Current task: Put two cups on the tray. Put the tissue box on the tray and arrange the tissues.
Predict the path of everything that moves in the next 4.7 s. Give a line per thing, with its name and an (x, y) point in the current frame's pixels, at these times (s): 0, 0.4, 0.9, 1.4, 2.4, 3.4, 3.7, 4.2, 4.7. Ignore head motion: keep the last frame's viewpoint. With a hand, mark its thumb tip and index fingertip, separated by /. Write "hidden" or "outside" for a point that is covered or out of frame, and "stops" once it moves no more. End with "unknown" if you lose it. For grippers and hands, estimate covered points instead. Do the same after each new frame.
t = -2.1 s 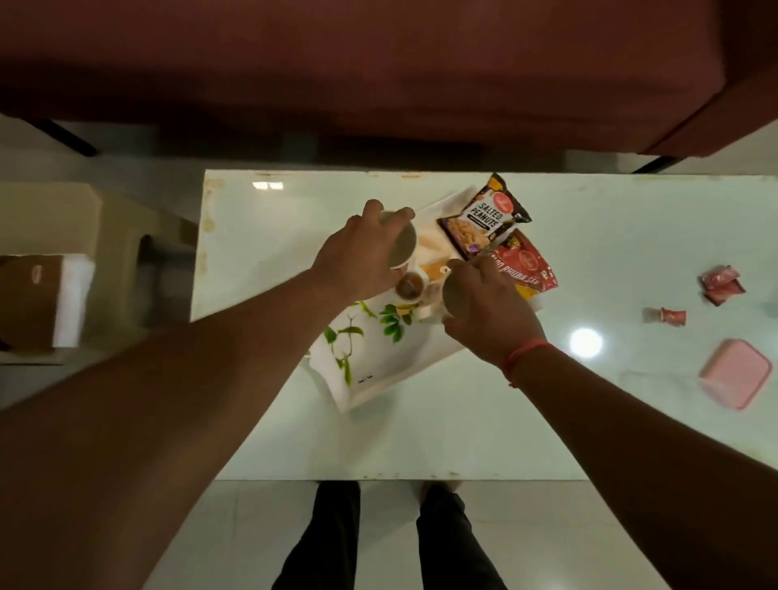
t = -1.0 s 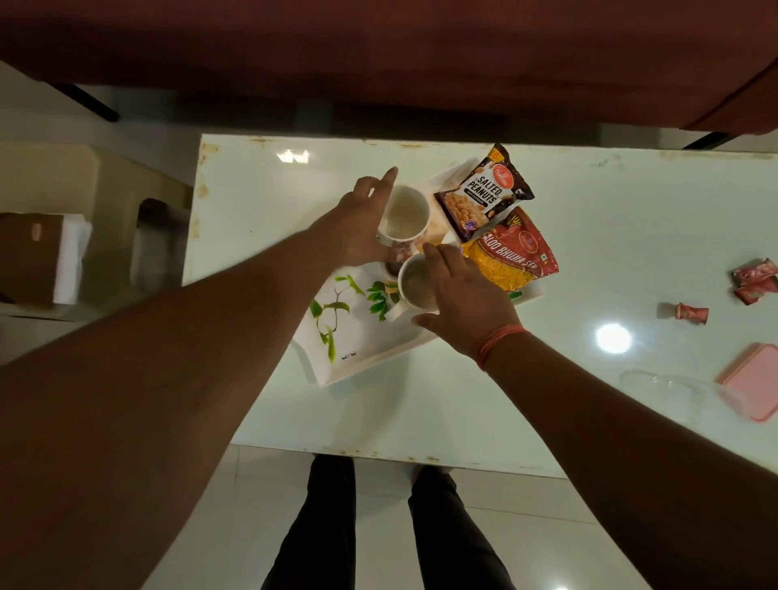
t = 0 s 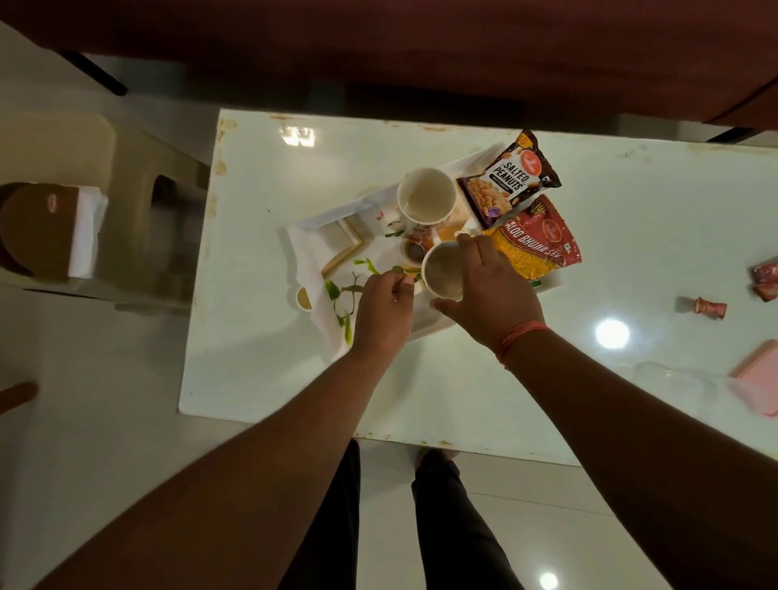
brown tissue holder: (36, 230) (36, 230) (36, 230) (36, 230) (32, 227) (55, 227) (63, 224) (77, 227) (61, 218)
stack of white tissues: (88, 231) (88, 231) (88, 231) (88, 231) (88, 231) (88, 231) (86, 211) (98, 207) (85, 207)
left hand: (406, 277)/(409, 286) (369, 240)/(369, 223) (377, 214)/(395, 203) (371, 216)/(383, 200) outside outside/(15, 215) outside/(22, 228) outside/(42, 228) outside/(18, 222)
right hand: (432, 305)/(460, 237) (434, 229)/(459, 165) (428, 231)/(416, 166) (426, 237)/(423, 162) (53, 246)/(63, 212) (29, 248)/(45, 229) (31, 248)/(40, 230) (47, 232)/(59, 220) outside/(27, 228)

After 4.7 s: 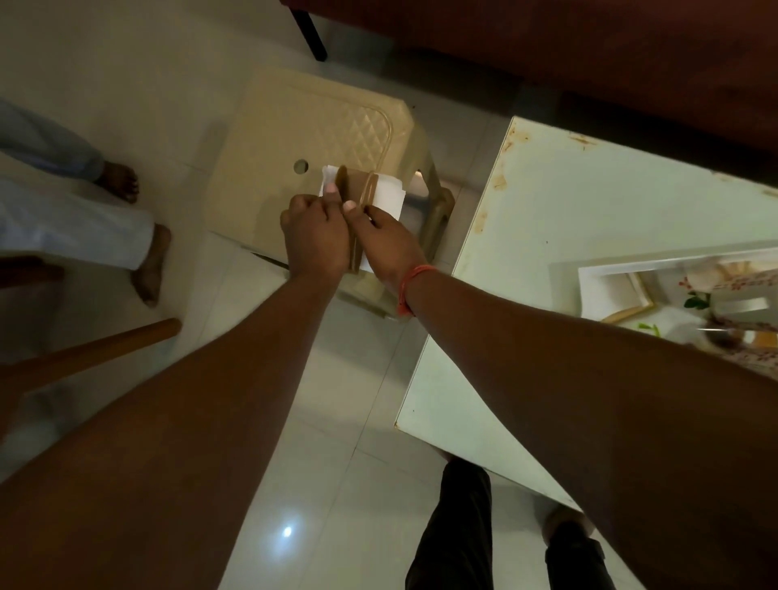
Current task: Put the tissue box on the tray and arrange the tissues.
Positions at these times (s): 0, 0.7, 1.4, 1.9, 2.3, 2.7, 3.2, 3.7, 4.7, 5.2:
brown tissue holder: (356, 207) (317, 185) (325, 203) (292, 200) (282, 208) (315, 219) (581, 268) (738, 375) hidden hidden
stack of white tissues: (385, 202) (368, 193) (396, 200) (389, 196) (392, 195) (407, 203) (582, 384) (670, 469) (697, 368) (686, 361)
left hand: (324, 179)/(327, 206) (290, 183)/(303, 198) (333, 217)/(327, 207) (291, 217)/(289, 205) (288, 219)/(291, 207) (318, 226)/(320, 217) (527, 264)/(529, 254) (642, 361)/(635, 349) (698, 351)/(685, 353) (703, 361)/(662, 357)
right hand: (345, 198)/(340, 215) (314, 191)/(320, 202) (336, 206)/(332, 216) (360, 244)/(349, 226) (358, 217)/(349, 205) (380, 215)/(362, 209) (570, 342)/(562, 339) (690, 453)/(691, 450) outside/(754, 320) (761, 381)/outside

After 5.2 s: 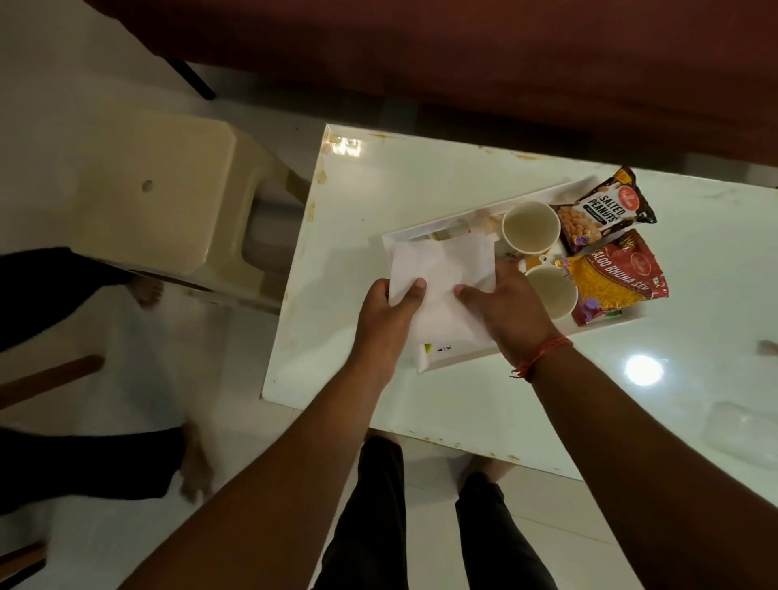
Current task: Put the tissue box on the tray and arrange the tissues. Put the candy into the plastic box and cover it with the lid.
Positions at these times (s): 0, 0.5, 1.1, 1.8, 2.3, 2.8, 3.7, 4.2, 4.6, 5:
white floral mug: (528, 231) (528, 231) (528, 231) (528, 231) (528, 231) (528, 231) (528, 231) (528, 231) (528, 231) (561, 238)
white floral mug: (551, 291) (551, 291) (551, 291) (551, 291) (551, 291) (551, 291) (551, 291) (551, 291) (551, 291) (564, 302)
white printed serving tray: (508, 270) (508, 270) (508, 270) (508, 270) (508, 270) (508, 270) (508, 270) (508, 270) (509, 276) (533, 280)
brown tissue holder: hidden hidden (451, 289) (451, 289) (451, 289) (450, 292) (441, 292) (441, 287) (441, 287) (465, 280)
stack of white tissues: (442, 288) (440, 304) (448, 314) (450, 289) (450, 288) (452, 293) (450, 295) (447, 295) (447, 295) (469, 284)
left hand: (421, 279)/(412, 286) (421, 280)/(414, 279) (403, 306)/(417, 292) (426, 251)/(442, 254) (431, 237)/(435, 247) (413, 263)/(412, 248) (429, 321)/(432, 306) (389, 300)/(380, 295) (395, 270)/(398, 279) (418, 238)/(428, 260)
right hand: (456, 285)/(458, 260) (453, 295)/(465, 275) (494, 308)/(468, 294) (474, 331)/(467, 320) (458, 331)/(455, 317) (469, 347)/(492, 314) (465, 353)/(474, 327) (666, 320)/(653, 321) (679, 192)/(635, 240) (711, 228)/(661, 263)

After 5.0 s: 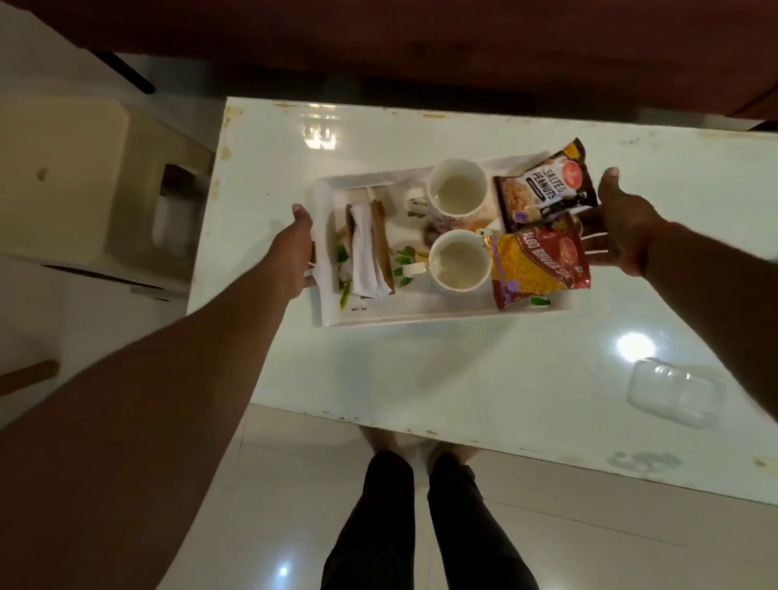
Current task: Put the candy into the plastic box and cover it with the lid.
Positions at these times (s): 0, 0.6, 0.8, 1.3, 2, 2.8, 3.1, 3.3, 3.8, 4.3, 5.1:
white floral mug: (457, 193) (491, 203) stops
white floral mug: (459, 260) (479, 273) stops
white printed serving tray: (435, 242) (465, 249) stops
brown tissue holder: (371, 248) (396, 238) stops
stack of white tissues: (366, 251) (388, 249) stops
clear plastic box: (675, 393) (675, 393) (675, 393) (698, 385) (732, 372) (739, 325) (753, 314) (753, 317) outside outside outside
red wrapped candy: (717, 303) (717, 303) (717, 303) (717, 303) (717, 303) (747, 287) (735, 294) (727, 298) (704, 310) (704, 310) (699, 302)
bunch of red wrapped candies: outside outside outside outside outside outside outside outside outside (773, 304) (733, 296)
left hand: (302, 203)/(326, 229) (333, 190)/(349, 217) (307, 219)/(313, 239) (432, 398)/(427, 413) (660, 349)/(662, 336) (654, 297)/(650, 286) (655, 281)/(648, 267) (656, 281)/(644, 264) (671, 269)/(677, 247) (674, 271)/(680, 253) (665, 292)/(663, 274)
right hand: (607, 168)/(565, 212) (649, 213)/(605, 244) (673, 239)/(632, 274) (695, 377)/(698, 367) (775, 381)/(766, 363) (772, 281)/(769, 294) (739, 301)/(745, 277) outside/(763, 273) outside outside (724, 314)/(728, 298)

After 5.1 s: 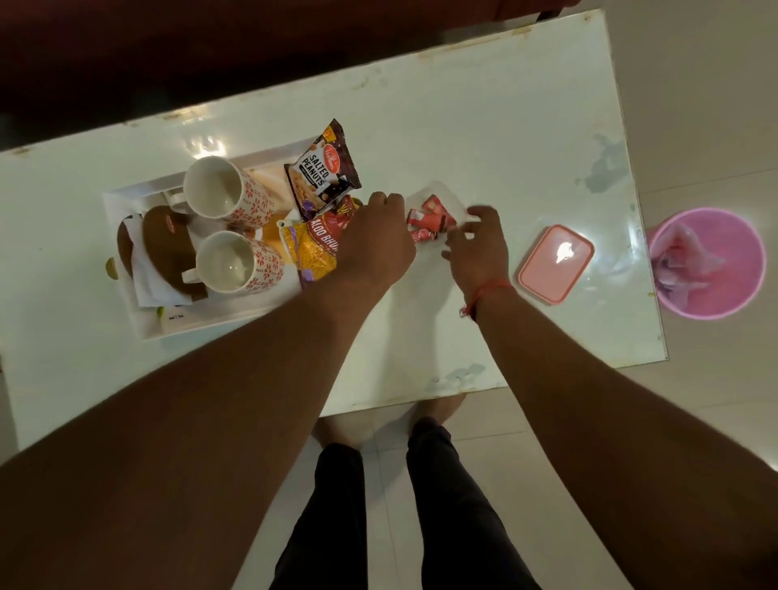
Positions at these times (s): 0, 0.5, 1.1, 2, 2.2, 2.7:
clear plastic box: (430, 217) (401, 213) (405, 199) (405, 199) hidden hidden
pink plastic lid: (556, 264) (556, 264) (506, 261) (436, 225) (420, 194) (411, 200)
bunch of red wrapped candies: (433, 214) (407, 201) (404, 197) (404, 197) hidden hidden
left hand: (398, 226)/(396, 208) (397, 234)/(387, 226) (429, 282)/(428, 277) (425, 203)/(415, 198) (398, 198)/(387, 180) (388, 215)/(382, 196)
right hand: (452, 229)/(461, 211) (444, 188)/(446, 162) (525, 275)/(545, 232) (466, 220)/(464, 210) (461, 189)/(455, 178) (455, 195)/(445, 182)

